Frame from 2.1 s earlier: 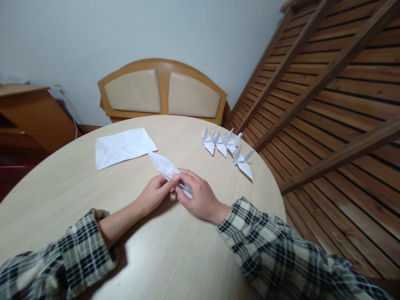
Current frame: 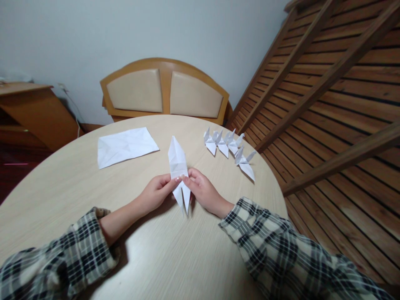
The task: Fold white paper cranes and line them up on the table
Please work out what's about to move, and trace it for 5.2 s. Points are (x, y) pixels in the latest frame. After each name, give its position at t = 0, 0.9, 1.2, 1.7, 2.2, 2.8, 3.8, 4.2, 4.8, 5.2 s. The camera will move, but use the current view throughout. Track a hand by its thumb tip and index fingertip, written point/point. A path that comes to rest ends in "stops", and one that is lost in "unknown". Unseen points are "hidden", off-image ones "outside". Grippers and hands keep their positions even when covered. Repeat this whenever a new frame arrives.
partly folded white paper crane: (179, 175) (178, 167) (175, 169) (171, 169) (169, 168) (169, 172) (178, 182) (180, 183) (182, 182) (183, 181)
left hand: (182, 179)/(182, 191) (182, 178)/(180, 192) (180, 176)/(178, 190) (175, 171)/(175, 186) (173, 169)/(174, 181) (174, 171)/(173, 178) (185, 185)/(179, 193) (186, 187)/(178, 195) (180, 177)/(179, 192) (181, 179)/(181, 190)
right hand: (181, 176)/(182, 180) (180, 178)/(180, 177) (179, 182)/(179, 180) (177, 184)/(178, 180) (177, 187)/(178, 181) (177, 185)/(182, 178) (184, 176)/(185, 172) (180, 182)/(182, 178) (184, 177)/(185, 176) (185, 175)/(187, 176)

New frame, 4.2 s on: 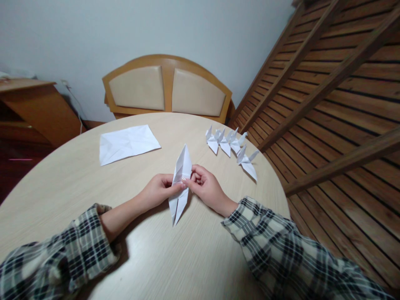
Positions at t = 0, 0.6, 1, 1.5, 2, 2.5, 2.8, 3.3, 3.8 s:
left hand: (187, 186)/(180, 194) (182, 176)/(181, 190) (182, 177)/(183, 188) (184, 180)/(186, 187) (185, 179)/(185, 187) (182, 178)/(184, 187) (184, 179)/(184, 188) (185, 180)/(179, 192) (184, 179)/(181, 191)
right hand: (181, 180)/(183, 176) (186, 175)/(186, 175) (187, 174)/(188, 175) (184, 177)/(184, 173) (185, 175)/(184, 177) (185, 178)/(182, 176) (185, 178)/(187, 179) (186, 174)/(191, 175) (186, 177)/(190, 175)

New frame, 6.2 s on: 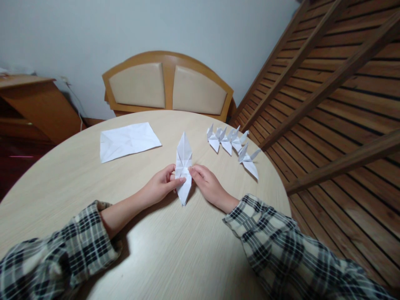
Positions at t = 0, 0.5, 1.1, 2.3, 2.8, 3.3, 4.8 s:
left hand: (187, 180)/(185, 175) (188, 181)/(190, 173) (182, 170)/(180, 181) (185, 174)/(182, 185) (185, 176)/(182, 188) (183, 173)/(180, 185) (183, 171)/(179, 183)
right hand: (188, 169)/(189, 179) (188, 169)/(192, 180) (187, 170)/(192, 182) (183, 176)/(184, 182) (188, 169)/(188, 174) stops

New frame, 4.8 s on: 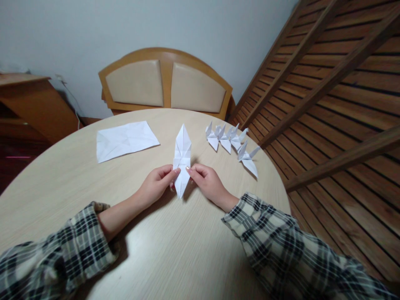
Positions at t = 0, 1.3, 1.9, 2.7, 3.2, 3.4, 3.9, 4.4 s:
partly folded white paper crane: (182, 162) (193, 173) (180, 178) (180, 178) (180, 179) (180, 178) (181, 177) (182, 168)
left hand: (182, 170)/(178, 182) (178, 166)/(186, 180) (179, 168)/(177, 180) (181, 169)/(183, 175) stops
right hand: (187, 168)/(193, 180) (195, 165)/(193, 162) (188, 175)/(184, 172) (188, 176)/(179, 175) (189, 177)/(180, 176) (189, 176)/(181, 176) (190, 177)/(184, 176) (189, 174)/(185, 175)

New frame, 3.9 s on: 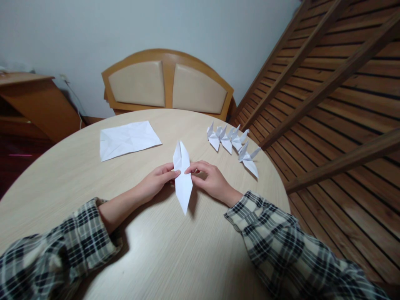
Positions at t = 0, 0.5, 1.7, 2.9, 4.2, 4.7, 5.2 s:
partly folded white paper crane: (182, 176) (183, 166) (183, 160) (184, 167) (184, 183) (186, 184) (185, 194)
left hand: (184, 173)/(187, 174) (184, 169)/(186, 175) (182, 170)/(187, 177) (184, 176)/(184, 186) (186, 180)/(173, 194) (189, 186)/(179, 197) (189, 194)/(176, 203)
right hand: (191, 176)/(185, 175) (190, 173)/(187, 174) (188, 169)/(194, 170) (184, 172)/(186, 175) (184, 175)/(186, 181) (185, 174)/(188, 181) (187, 167)/(191, 178)

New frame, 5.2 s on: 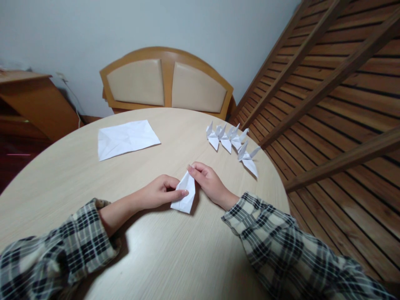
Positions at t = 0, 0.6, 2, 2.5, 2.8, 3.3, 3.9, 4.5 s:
partly folded white paper crane: (184, 193) (188, 187) (183, 163) (184, 163) (184, 160) stops
left hand: (188, 194)/(175, 203) (190, 194)/(183, 199) (182, 167)/(182, 166) (181, 169)/(179, 171) (186, 176)/(181, 171) (184, 174)/(179, 171) (183, 171)/(182, 171) (180, 169)/(178, 170)
right hand: (186, 167)/(190, 178) (192, 161)/(198, 175) (184, 175)/(185, 173) (183, 174)/(186, 173) (183, 174)/(187, 173) (185, 174)/(192, 164) (187, 170)/(187, 166) (189, 169)/(193, 157)

